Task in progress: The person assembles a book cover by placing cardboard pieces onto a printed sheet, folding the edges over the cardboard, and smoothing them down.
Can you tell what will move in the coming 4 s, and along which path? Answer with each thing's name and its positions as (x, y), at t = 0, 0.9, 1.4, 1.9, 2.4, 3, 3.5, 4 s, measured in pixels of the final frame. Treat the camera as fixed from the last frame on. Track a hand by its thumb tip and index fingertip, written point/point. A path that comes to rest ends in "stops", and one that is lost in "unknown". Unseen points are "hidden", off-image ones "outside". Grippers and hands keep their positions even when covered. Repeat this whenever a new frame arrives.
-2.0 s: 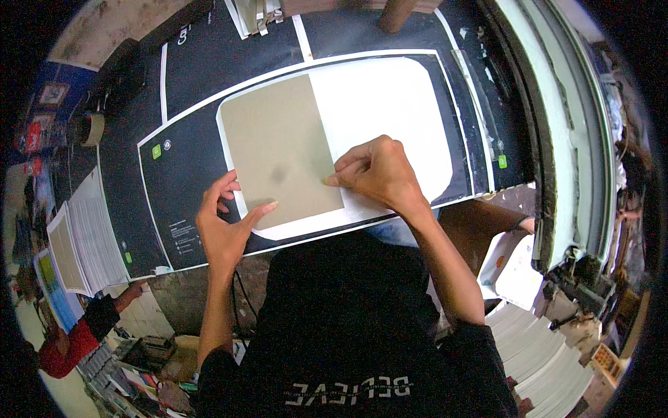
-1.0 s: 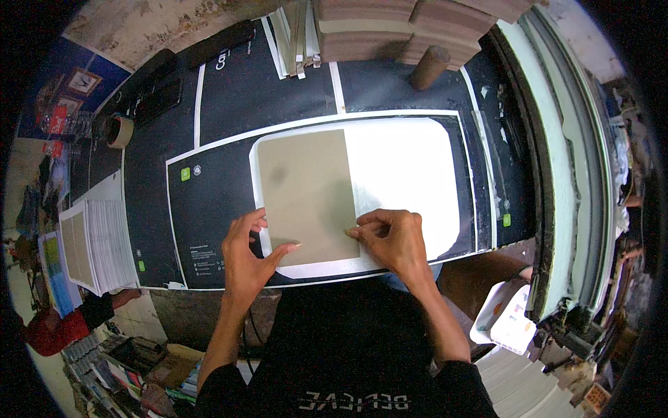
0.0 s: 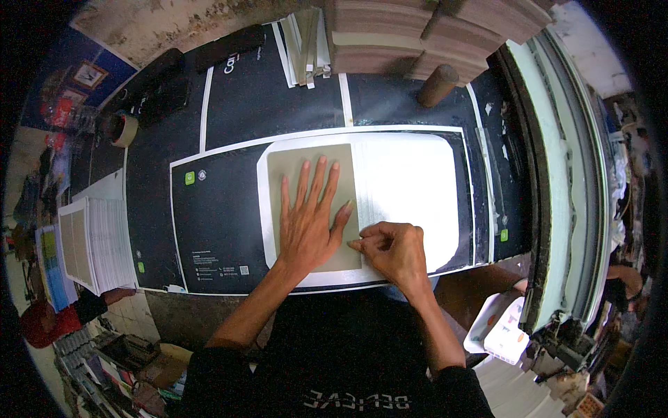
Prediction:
grey-brown cardboard panel: hidden hidden hidden hidden hidden hidden (609, 86) (491, 202)
left hand: (347, 208)/(335, 166) (289, 250)/(301, 175) (355, 203)/(340, 159) (342, 205)/(329, 164) (316, 200)/(302, 160) (324, 200)/(311, 160) (446, 184)/(434, 126) (455, 203)/(442, 198)

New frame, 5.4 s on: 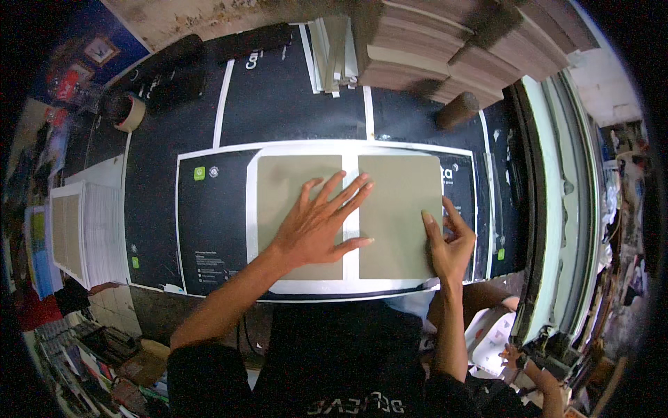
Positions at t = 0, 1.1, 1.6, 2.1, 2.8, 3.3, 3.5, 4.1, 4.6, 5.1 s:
narrow white spine strip: hidden hidden hidden hidden hidden (316, 57) (305, 58) (307, 78) (369, 229) (371, 218)
left hand: (366, 241)/(368, 184) (366, 242)/(369, 182) (359, 242)/(359, 180) (350, 238)/(359, 179) (363, 243)/(359, 179) (312, 104)/(306, 112) (302, 78)/(291, 81) (311, 93)/(304, 90) (371, 217)/(370, 213) (339, 171)/(333, 175)
right hand: (427, 217)/(441, 199) (414, 232)/(450, 200) (391, 263)/(418, 211) (385, 255)/(412, 207) (444, 225)/(469, 201) (468, 230)/(485, 215) (467, 222)/(477, 215) (477, 226)/(483, 224) (371, 284)/(370, 283) (363, 285)/(363, 281)

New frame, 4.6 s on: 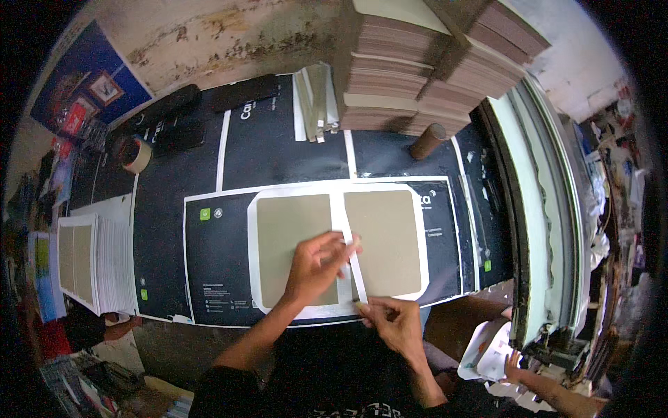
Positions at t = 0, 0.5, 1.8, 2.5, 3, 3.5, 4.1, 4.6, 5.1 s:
narrow white spine strip: (353, 255) (355, 247) (339, 247) stops
left hand: (354, 245)/(354, 242) (323, 208)/(319, 213) (337, 247)/(338, 209) (342, 258)/(335, 204) (340, 260)/(333, 203) (341, 257)/(334, 203) (335, 253)/(333, 207) (331, 253)/(335, 206) (328, 251)/(329, 204)
right hand: (362, 306)/(362, 306) (356, 308)/(356, 305) (344, 296)/(344, 298) (361, 290)/(365, 281) (343, 292)/(356, 282) (343, 292)/(356, 281) (341, 297)/(357, 287) (315, 313)/(346, 273) (372, 221)/(400, 192)

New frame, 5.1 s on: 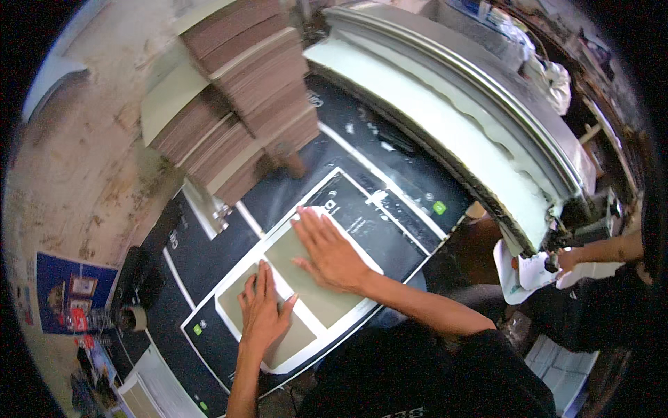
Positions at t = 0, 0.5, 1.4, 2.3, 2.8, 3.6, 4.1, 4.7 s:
left hand: (293, 300)/(265, 267) (307, 281)/(284, 256) (313, 231)/(300, 206) (322, 230)/(299, 202) (323, 227)/(300, 199) (317, 234)/(307, 207) (315, 235)/(309, 217) (314, 235)/(309, 220)
right hand: (296, 259)/(299, 220) (301, 263)/(301, 226) (314, 270)/(311, 252) (316, 204)/(315, 202) (316, 211)/(314, 206) (330, 206)/(323, 193) (327, 209)/(322, 197) (327, 208)/(323, 209)

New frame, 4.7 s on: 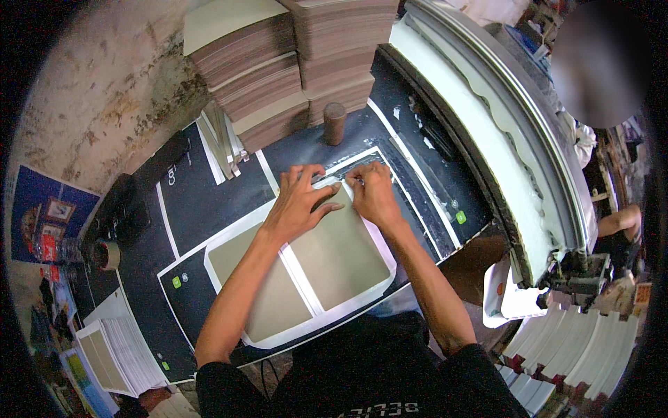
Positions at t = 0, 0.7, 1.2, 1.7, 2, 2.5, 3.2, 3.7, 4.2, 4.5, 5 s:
left hand: (338, 207)/(336, 190) (338, 209)/(337, 190) (336, 209)/(332, 189) (334, 206)/(335, 170) (332, 208)/(334, 177) (329, 210)/(330, 181) (333, 210)/(330, 172) (336, 207)/(322, 161) (337, 206)/(326, 159) (335, 208)/(328, 164) (334, 207)/(322, 164)
right hand: (356, 183)/(351, 183) (353, 181)/(349, 181) (346, 193)/(345, 179) (346, 213)/(343, 191) (351, 212)/(344, 192) (374, 191)/(370, 179) (350, 177)/(348, 171) (341, 174)/(341, 174) (352, 208)/(338, 189) (361, 204)/(360, 159) (349, 214)/(343, 172)

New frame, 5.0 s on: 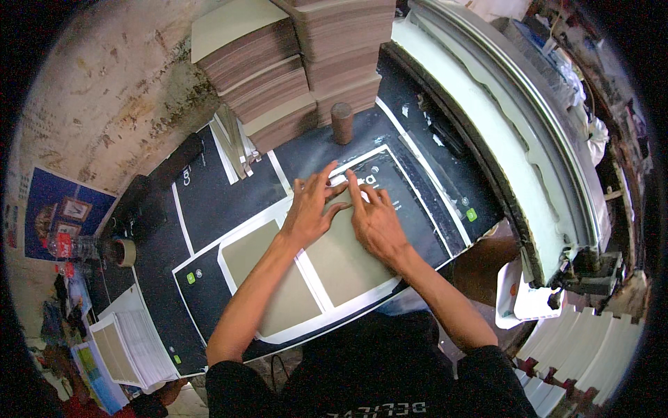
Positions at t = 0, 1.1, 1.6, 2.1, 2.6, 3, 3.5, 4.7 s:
left hand: (345, 205)/(333, 162) (355, 200)/(343, 154) (350, 202)/(340, 153) (348, 202)/(341, 154) (341, 207)/(346, 169) (337, 206)/(338, 159) (337, 204)/(335, 157) (336, 206)/(343, 179)
right hand: (360, 211)/(353, 170) (371, 204)/(373, 155) (363, 201)/(362, 157) (363, 203)/(356, 163) (390, 178)/(404, 150) (391, 178)/(402, 156) (388, 180)/(399, 156) (391, 174)/(395, 158)

